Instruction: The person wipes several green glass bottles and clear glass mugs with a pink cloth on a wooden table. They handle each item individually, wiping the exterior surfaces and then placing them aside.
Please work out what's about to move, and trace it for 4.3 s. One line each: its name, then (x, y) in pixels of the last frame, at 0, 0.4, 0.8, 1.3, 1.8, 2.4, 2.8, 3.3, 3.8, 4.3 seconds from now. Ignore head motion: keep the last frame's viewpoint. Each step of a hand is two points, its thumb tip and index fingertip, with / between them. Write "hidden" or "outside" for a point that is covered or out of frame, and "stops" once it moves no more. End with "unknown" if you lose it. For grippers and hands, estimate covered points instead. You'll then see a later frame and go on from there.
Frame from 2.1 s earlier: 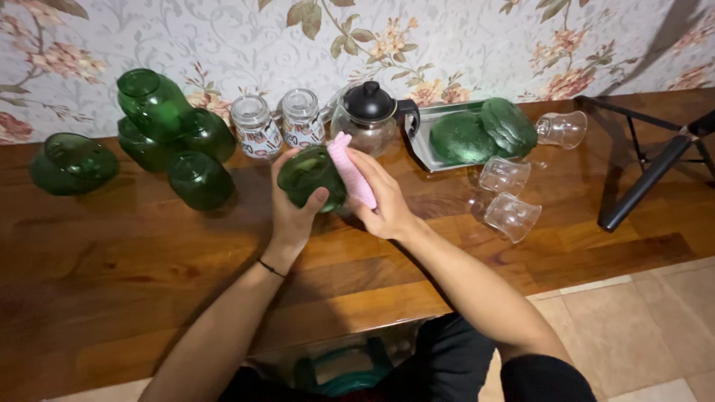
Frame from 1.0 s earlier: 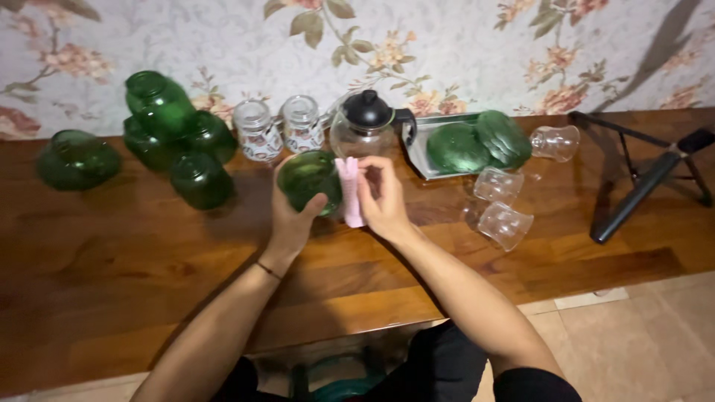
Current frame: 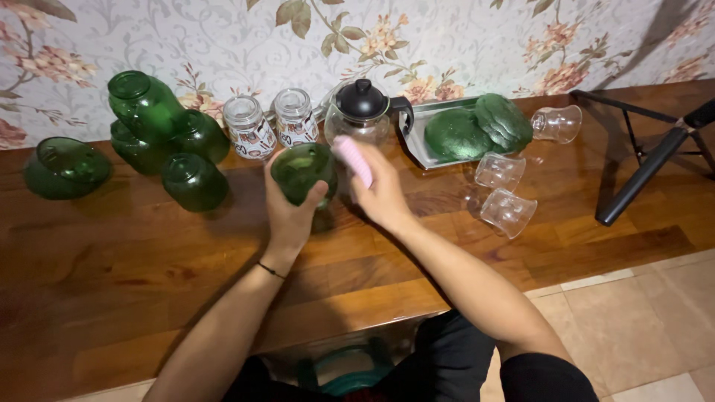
green glass mug: (304, 173) (299, 174) (304, 177) (303, 173) (319, 182) (328, 187) (325, 190) (326, 191) (298, 177) (307, 182)
pink cloth: (354, 161) (341, 188) (339, 168) (335, 177) (341, 188) (358, 205) (338, 177) (359, 203) (339, 170) (337, 168)
left hand: (324, 184)/(291, 152) (306, 176)/(286, 153) (305, 175)/(293, 153) (331, 189)/(290, 145) (345, 207)/(317, 152) (334, 217)/(344, 170) (347, 212)/(317, 154) (338, 216)/(336, 172) (310, 179)/(279, 152) (297, 183)/(285, 171)
right hand: (358, 178)/(347, 142) (345, 201)/(333, 157) (342, 185)/(336, 152) (359, 194)/(333, 169) (350, 198)/(329, 174) (356, 203)/(344, 205) (366, 196)/(330, 185) (359, 209)/(339, 199) (348, 203)/(350, 155) (357, 193)/(340, 152)

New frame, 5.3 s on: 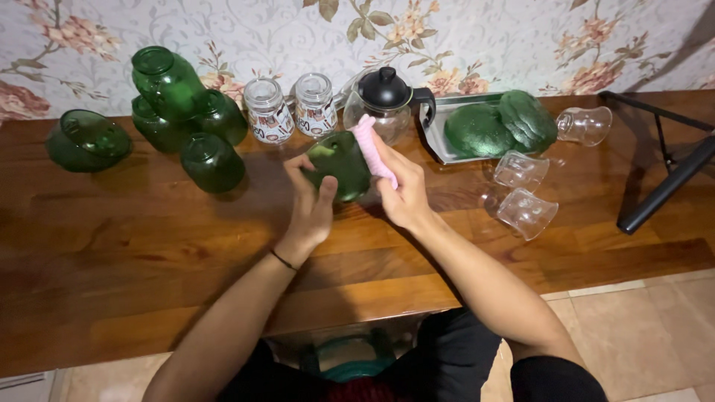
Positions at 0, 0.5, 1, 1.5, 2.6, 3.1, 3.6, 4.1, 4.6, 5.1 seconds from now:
green glass mug: (337, 166) (285, 134) (172, 168) (101, 189) (135, 172) (133, 170) (132, 171) (113, 175) stops
pink cloth: (373, 151) (343, 181) stops
green glass mug: (88, 141) (88, 141) (88, 141) (88, 141) (88, 141) (88, 141) (88, 141) (97, 144) (72, 123) (201, 161)
left hand: (327, 179)/(314, 166) (314, 165)/(275, 154) (239, 194)/(173, 132) (178, 199)/(107, 156) (192, 188)/(133, 144) (192, 186)/(129, 143) (196, 187)/(129, 143) (114, 168)/(47, 120) (111, 142)/(16, 99) (211, 206)/(145, 125)
right hand: (383, 177)/(373, 137) (379, 176)/(361, 122) (227, 190)/(200, 119) (218, 175)/(212, 130) (229, 180)/(227, 133) (229, 182)/(230, 129) (229, 182)/(232, 128) (237, 163)/(242, 125) (235, 155)/(238, 118) (221, 204)/(233, 125)

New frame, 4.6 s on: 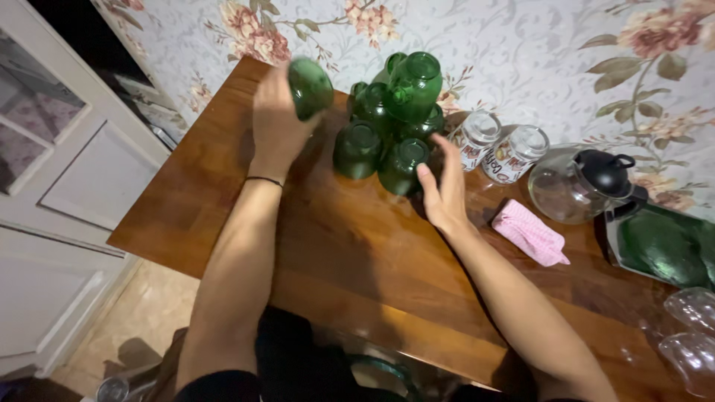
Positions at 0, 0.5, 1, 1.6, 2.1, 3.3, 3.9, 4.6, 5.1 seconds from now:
green glass mug: (308, 88) (418, 165) (444, 106) (403, 128) (399, 128) (395, 122) (397, 121) (398, 124) (396, 127)
left hand: (325, 114)/(290, 58) (420, 210)/(401, 120) (346, 131)/(332, 74) (395, 173)/(373, 92) (389, 164)/(372, 91) (393, 165)/(372, 94) (400, 168)/(373, 104) (400, 167)/(371, 107) (359, 124)/(336, 80)
right hand: (422, 165)/(439, 134) (423, 211)/(453, 144) (435, 126)/(480, 71) (388, 146)/(424, 88) (378, 151)/(425, 94) (382, 157)/(426, 98) (400, 184)/(428, 117) (407, 187)/(438, 112) (480, 199)/(491, 169)

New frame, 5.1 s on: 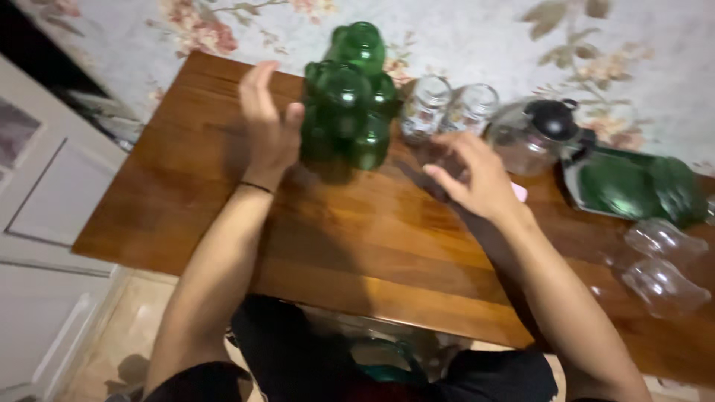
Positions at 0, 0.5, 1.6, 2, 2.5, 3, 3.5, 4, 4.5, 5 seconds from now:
pink cloth: (518, 192) (510, 196) (506, 204) (504, 213) (505, 215) (509, 214) (507, 210) stops
left hand: (300, 105)/(273, 62) (478, 177)/(478, 140) (502, 226)/(499, 217) (492, 221)/(492, 198) (490, 211)/(492, 191) (496, 197)/(499, 188) (496, 199)/(500, 195) (497, 203)/(498, 199) (499, 205)/(499, 199) (480, 213)/(481, 222)
right hand: (429, 169)/(438, 139) (507, 202)/(521, 177) (516, 204)/(508, 194) (514, 207)/(511, 195) (519, 205)/(519, 194) (529, 205)/(518, 198) (524, 211)/(547, 187) (530, 208)/(568, 191) (529, 208)/(569, 189) (532, 226)/(514, 225)

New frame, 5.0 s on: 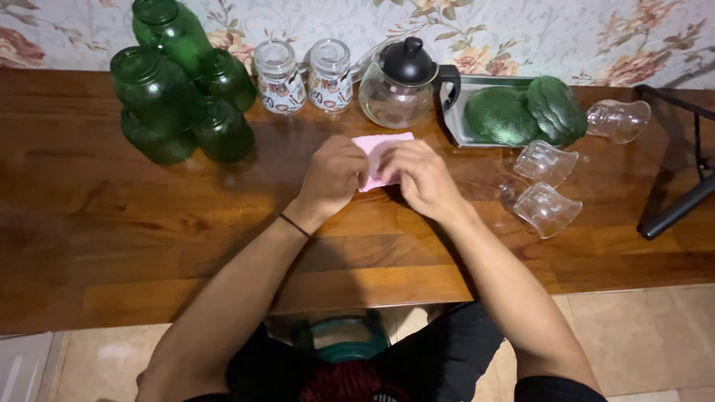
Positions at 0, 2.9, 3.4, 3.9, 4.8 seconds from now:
pink cloth: (381, 160) (394, 168) stops
left hand: (357, 170)/(358, 179) (377, 193)/(385, 177) (364, 172)/(367, 163) (547, 208)/(551, 173) (528, 242)/(569, 202)

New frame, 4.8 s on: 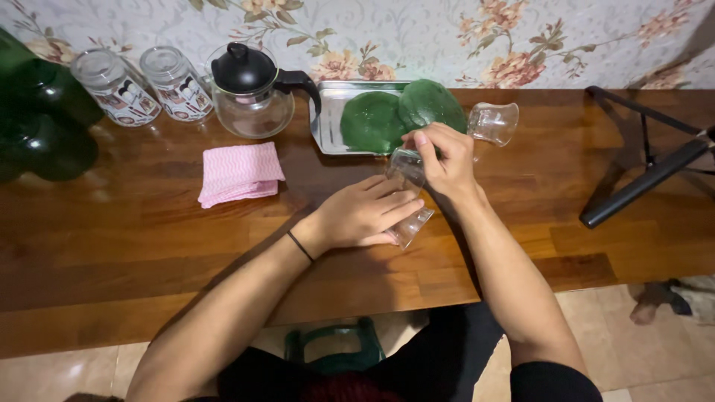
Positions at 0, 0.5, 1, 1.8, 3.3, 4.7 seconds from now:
pink cloth: (240, 174) (240, 174) (255, 182) (369, 146) (307, 170) (368, 123)
clear glass mug: (407, 220) (250, 91) (179, 103) (294, 166) (278, 161) (331, 127)
left hand: (390, 247)/(419, 204) (289, 117)/(232, 64) (201, 104)/(146, 73) (285, 177)/(312, 138) (299, 183)/(269, 133) (328, 139)/(330, 109)
right hand: (418, 132)/(410, 138) (376, 161)/(367, 147) (264, 211)/(254, 180) (389, 148)/(383, 137) (327, 182)/(314, 161) (365, 154)/(371, 105)

